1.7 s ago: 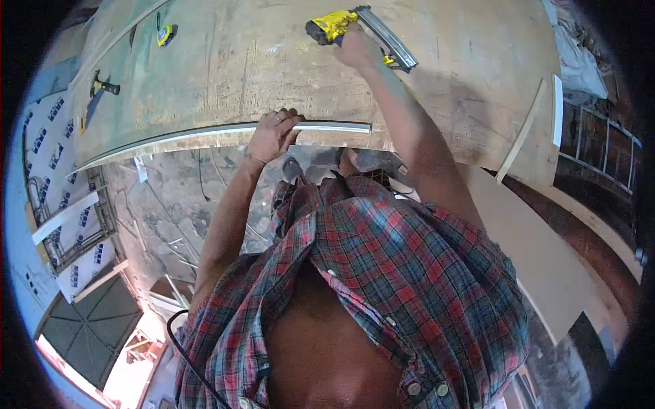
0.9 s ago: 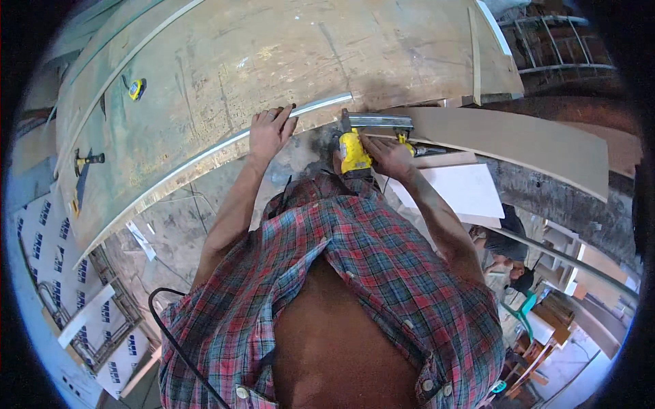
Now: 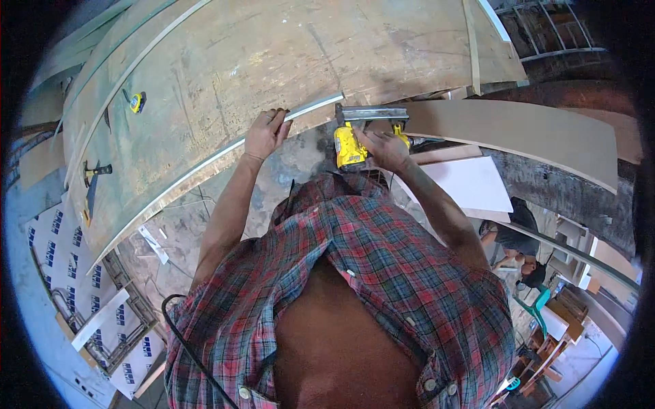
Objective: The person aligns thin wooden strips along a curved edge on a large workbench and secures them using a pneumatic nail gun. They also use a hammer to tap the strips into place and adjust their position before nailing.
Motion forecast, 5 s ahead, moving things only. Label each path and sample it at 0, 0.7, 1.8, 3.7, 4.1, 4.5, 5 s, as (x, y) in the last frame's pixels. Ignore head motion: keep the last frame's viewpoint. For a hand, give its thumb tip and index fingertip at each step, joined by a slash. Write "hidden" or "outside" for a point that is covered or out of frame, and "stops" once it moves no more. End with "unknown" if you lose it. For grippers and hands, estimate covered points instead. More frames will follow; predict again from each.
left hand: (289, 123)/(285, 112) (288, 123)/(286, 112) (315, 112)/(313, 100) stops

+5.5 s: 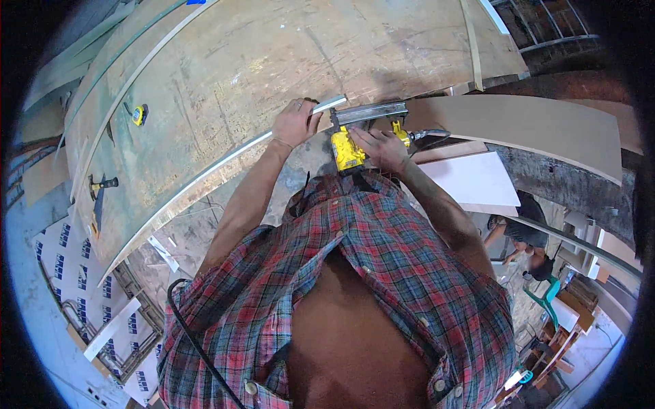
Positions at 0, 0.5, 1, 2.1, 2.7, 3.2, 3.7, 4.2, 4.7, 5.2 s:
yellow pneumatic nail gun: (363, 134) (367, 138) (416, 54) (391, 45) stops
claw hammer with yellow and black handle: (103, 184) (103, 184) (103, 184) (103, 184) (103, 184) (103, 184) (103, 184) (103, 184) (103, 175) (272, 85)
long gray-green faced wooden strip: (233, 153) (234, 151) (237, 150) (203, 170) (186, 194) (189, 192) (184, 200) (163, 225) (176, 209) (206, 180)
left hand: (320, 114)/(314, 106) (319, 113)/(315, 106) (318, 118)/(311, 105) (277, 137)/(266, 126) (214, 181)/(208, 172) (207, 183)/(203, 172) (205, 188)/(200, 174) (207, 172)/(198, 154) (211, 190)/(211, 172) (201, 195)/(197, 179)
right hand: (364, 154)/(352, 132) (368, 155)/(357, 133) (412, 70)/(407, 45) (375, 82)/(371, 64) (366, 97)/(364, 89) (368, 95)/(364, 90) (347, 80)/(343, 66) (118, 186)/(110, 177) (121, 179)/(121, 172) (287, 147)/(296, 138)

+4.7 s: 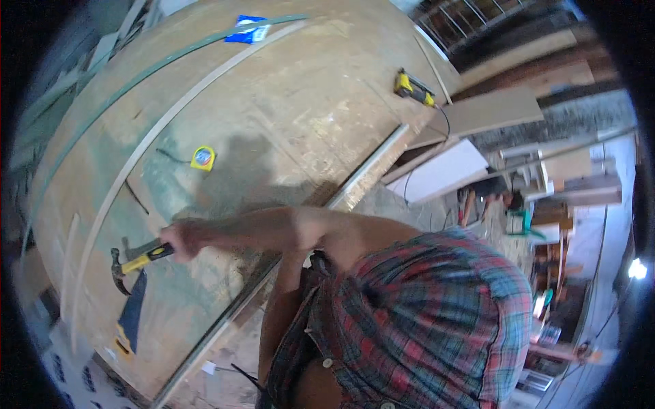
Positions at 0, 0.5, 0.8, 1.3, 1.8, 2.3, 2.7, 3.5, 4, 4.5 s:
claw hammer with yellow and black handle: (139, 262) (395, 113) (435, 124) (422, 134) (396, 116) (387, 115) stops
long gray-green faced wooden strip: (270, 268) (298, 223) (308, 224) (327, 219) (342, 225) (340, 233) (300, 264) (276, 302) (274, 307) (271, 324)
left hand: (314, 227)/(309, 209) (297, 240)/(289, 224) (308, 237)/(298, 217) (321, 226)/(315, 212) (343, 224)/(340, 218) (357, 220)/(351, 209) (366, 222)/(358, 207) (253, 316)/(246, 293) (250, 323)/(251, 315) (251, 352)/(247, 339)
right hand: (174, 258)/(170, 250) (398, 157)/(400, 150) (426, 160)/(425, 157) (416, 156)/(415, 156) (403, 132)/(404, 125) (474, 78)/(464, 65) (437, 166)/(417, 160) (452, 172)/(439, 165) (442, 151)/(429, 142) (428, 143)/(414, 139)

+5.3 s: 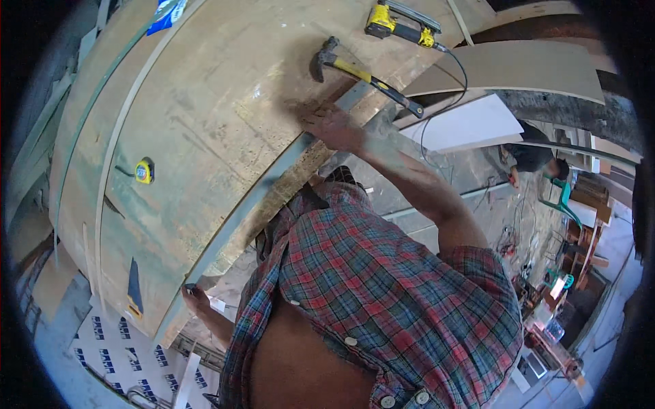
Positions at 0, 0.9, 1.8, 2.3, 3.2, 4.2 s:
claw hammer with yellow and black handle: (362, 76) (355, 71) (400, 86) (401, 92) (409, 101) (395, 106)
long gray-green faced wooden strip: (251, 200) (271, 176) (280, 167) (280, 171) (279, 166) (268, 176)
left hand: (177, 287)/(183, 281) (318, 136)/(312, 127) (337, 126)/(333, 117) (339, 127)/(335, 117) (341, 125)/(331, 110) (346, 122)/(332, 107)
right hand: (319, 135)/(305, 126) (373, 93)/(370, 75) (410, 103)/(406, 100) (414, 117)/(413, 112) (410, 116)/(411, 124) (394, 120)/(399, 127)

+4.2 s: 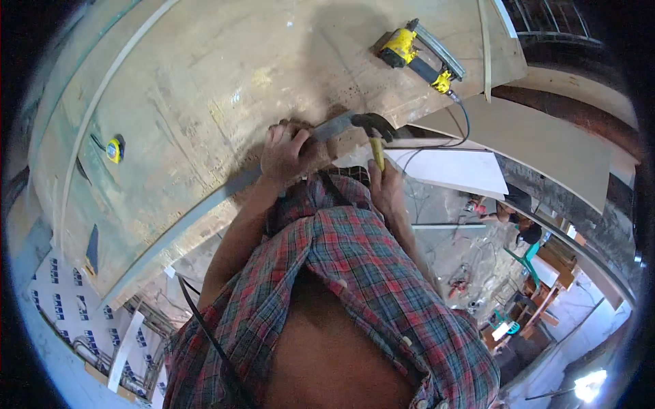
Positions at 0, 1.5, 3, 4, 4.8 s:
claw hammer with yellow and black handle: (377, 148) (373, 119) (368, 84) (312, 19) (312, 19)
long gray-green faced wooden strip: (227, 190) (224, 179) (227, 178) (243, 197) (243, 197)
left hand: (320, 149)/(310, 129) (301, 134)/(298, 117) (301, 137)/(309, 117) (218, 166)/(207, 128) outside
right hand: (372, 161)/(375, 167) (375, 133)/(375, 126) (373, 98)/(379, 92) (340, 104)/(340, 76) (340, 186)/(344, 168)

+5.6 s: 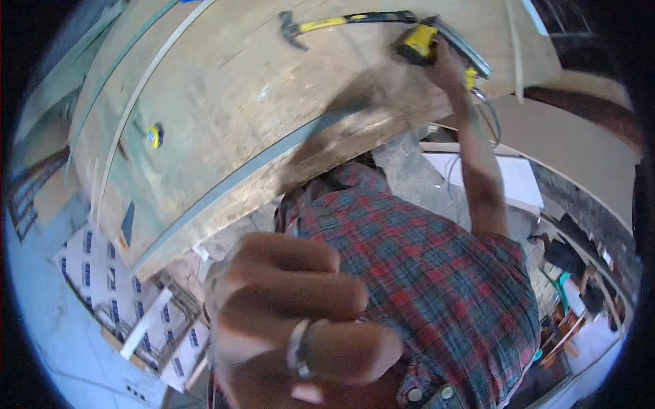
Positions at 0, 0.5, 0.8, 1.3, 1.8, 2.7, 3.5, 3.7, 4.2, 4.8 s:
yellow pneumatic nail gun: (442, 51) (484, 95) (426, 204) (356, 251) (342, 244) (330, 222) (321, 189) (318, 189) (307, 192) (297, 196)
long gray-green faced wooden strip: (251, 167) (226, 183) (223, 185) (218, 185) (215, 200) (228, 186) (248, 175) (249, 175) (256, 167) (254, 169)
left hand: (444, 358)/(379, 366) (219, 197)/(204, 175) (220, 199)/(213, 181) (216, 194)/(209, 178) (216, 202)/(217, 186) (247, 185)/(245, 167) (266, 167)/(267, 156) stops
right hand: (426, 60)/(438, 37) (468, 114)/(478, 112) (409, 211)/(418, 211) (344, 255)/(349, 258) (336, 252)/(345, 246) (323, 226)/(327, 218) (327, 191)/(325, 178) (327, 189)/(324, 177) (319, 191)/(312, 185) (307, 195)/(302, 189)

